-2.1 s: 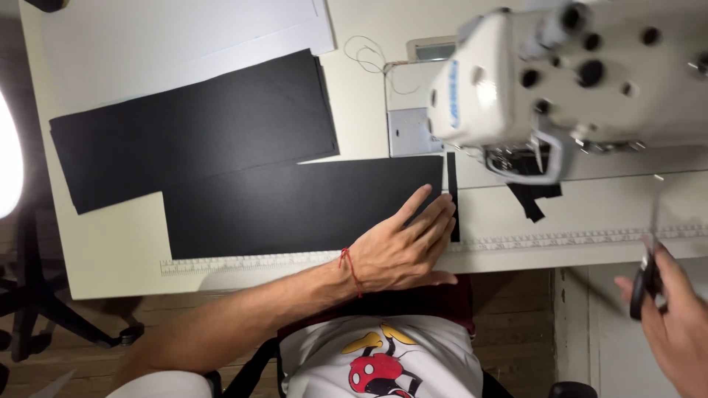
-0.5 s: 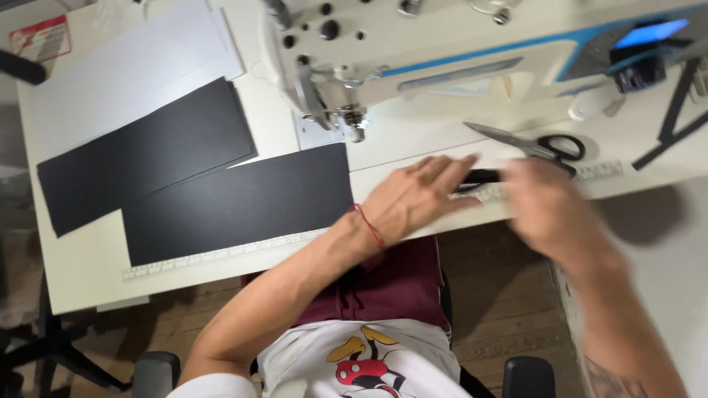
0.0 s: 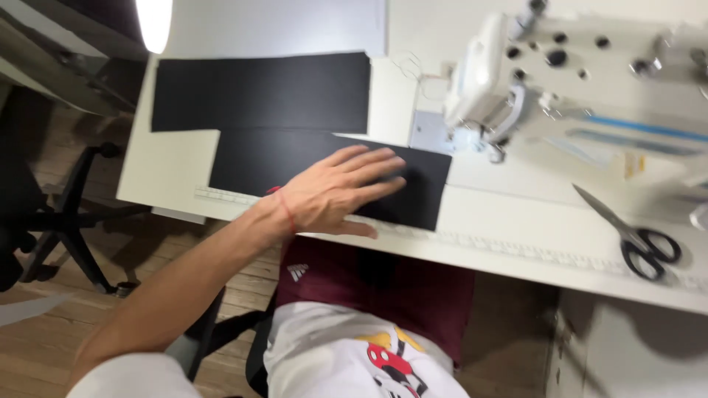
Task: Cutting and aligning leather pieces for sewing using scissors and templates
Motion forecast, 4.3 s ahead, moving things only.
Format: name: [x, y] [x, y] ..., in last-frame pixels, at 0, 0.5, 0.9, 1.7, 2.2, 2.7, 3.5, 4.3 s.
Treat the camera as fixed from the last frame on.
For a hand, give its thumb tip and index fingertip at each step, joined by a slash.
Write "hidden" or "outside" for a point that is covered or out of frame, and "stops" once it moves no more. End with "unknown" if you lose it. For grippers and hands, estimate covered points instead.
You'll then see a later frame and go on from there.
black leather panel: [330, 179] [315, 211] [249, 173] [241, 88] [257, 84] [247, 84] [227, 90] [325, 224]
white rectangular template: [271, 24] [271, 24] [271, 24] [271, 24] [271, 24] [271, 24] outside [292, 183]
thin black leather strip: [441, 173] [441, 173] [441, 173] [431, 205] hidden hidden hidden hidden
left hand: [377, 238]/[401, 189] [335, 237]/[360, 220] [196, 172]/[201, 159] [226, 142]/[217, 103] [276, 128]/[283, 113] [277, 128]/[274, 117] [288, 128]/[286, 105] [338, 199]/[346, 176]

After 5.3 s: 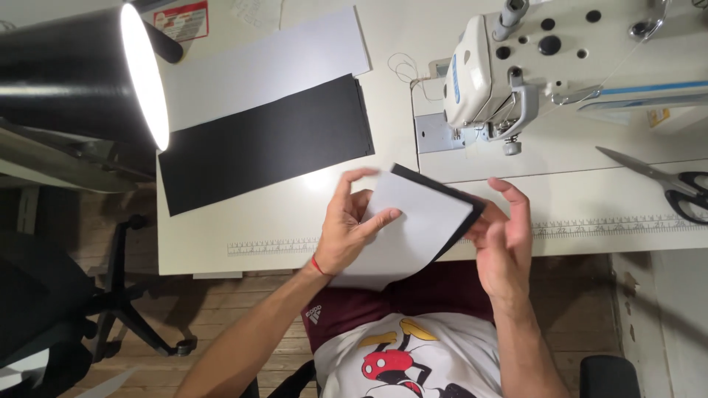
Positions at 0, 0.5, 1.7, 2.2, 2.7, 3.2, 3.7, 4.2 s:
black leather panel: [426, 227] [431, 245] [443, 272] [384, 223] [349, 200] [352, 188] [354, 177] [353, 175]
white rectangular template: [409, 232] [418, 270] [434, 303] [378, 298] [366, 198] [368, 183] [370, 172] [368, 170]
left hand: [397, 214]/[379, 178] [397, 251]/[392, 241] [400, 257]/[390, 248] [362, 254]/[361, 251] [411, 162]/[398, 160] [417, 156]/[413, 145] [420, 143]/[418, 135] [434, 147]/[436, 118]
right hand: [480, 221]/[493, 186] [466, 244]/[463, 217] [508, 253]/[493, 236] [463, 260]/[461, 250] [463, 219]/[462, 182] [466, 213]/[455, 187] [461, 197]/[460, 171] [464, 192]/[460, 167]

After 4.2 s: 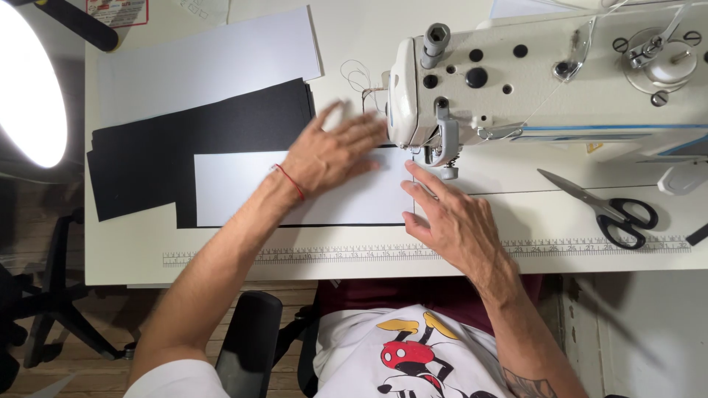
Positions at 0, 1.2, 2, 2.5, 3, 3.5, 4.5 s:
left hand: [380, 164]/[385, 133] [391, 225]/[399, 165] [390, 222]/[397, 166] [388, 219]/[399, 165] [389, 220]/[399, 165] [388, 219]/[400, 164] [387, 225]/[397, 164]
right hand: [406, 213]/[404, 186] [404, 208]/[404, 181] [405, 207]/[403, 180] [406, 207]/[403, 180] [405, 207]/[403, 179] [424, 180]/[430, 170] [604, 224]/[632, 187]

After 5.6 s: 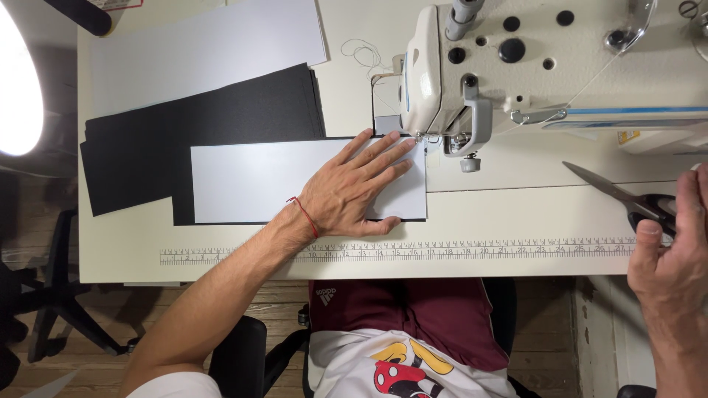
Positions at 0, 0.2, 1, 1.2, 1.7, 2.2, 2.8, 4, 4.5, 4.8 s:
black leather panel: [300, 181] [298, 182] [298, 174] [299, 171] [298, 161] [298, 150] [299, 141] [293, 120] [294, 113] [293, 110]
white rectangular template: [309, 181] [307, 181] [308, 173] [309, 170] [308, 160] [308, 149] [308, 140] [303, 118] [304, 113] [303, 109]
left hand: [397, 222]/[410, 162] [396, 222]/[410, 161] [398, 212]/[414, 151] [402, 203]/[413, 148] [415, 185]/[410, 141] [413, 174]/[409, 126] [414, 165]/[405, 118] [410, 142]/[412, 81] [410, 138]/[412, 74] [408, 135]/[411, 74]
right hand: [646, 225]/[687, 175] [621, 239]/[684, 193] [421, 258]/[418, 206] [420, 253]/[417, 201] [418, 243]/[418, 191] [415, 233]/[416, 181] [418, 220]/[420, 167] unknown

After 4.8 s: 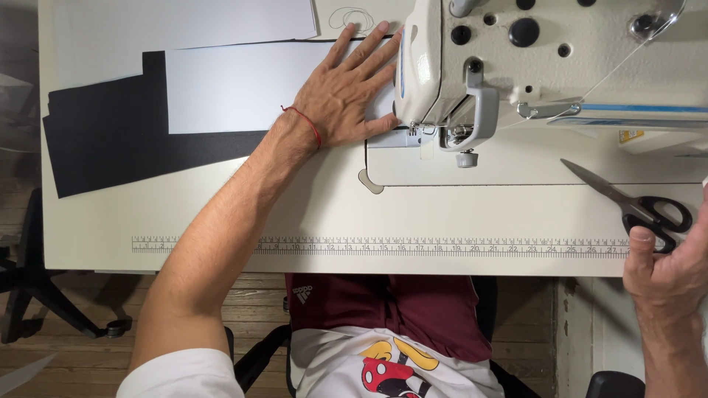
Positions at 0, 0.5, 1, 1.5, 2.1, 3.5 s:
black-handled scissors: [627, 203] [627, 203] [627, 203] [627, 203] [623, 217] [527, 204]
black leather panel: [279, 87] [281, 86] [270, 91] [276, 89] [236, 137] [219, 223]
white rectangular template: [290, 87] [293, 86] [282, 90] [288, 89] [254, 130] [236, 221]
left hand: [403, 121]/[410, 54] [404, 121]/[412, 56] [402, 124]/[411, 52] [394, 64]/[395, 25] [334, 56]/[316, 34] [195, 177]/[177, 158]

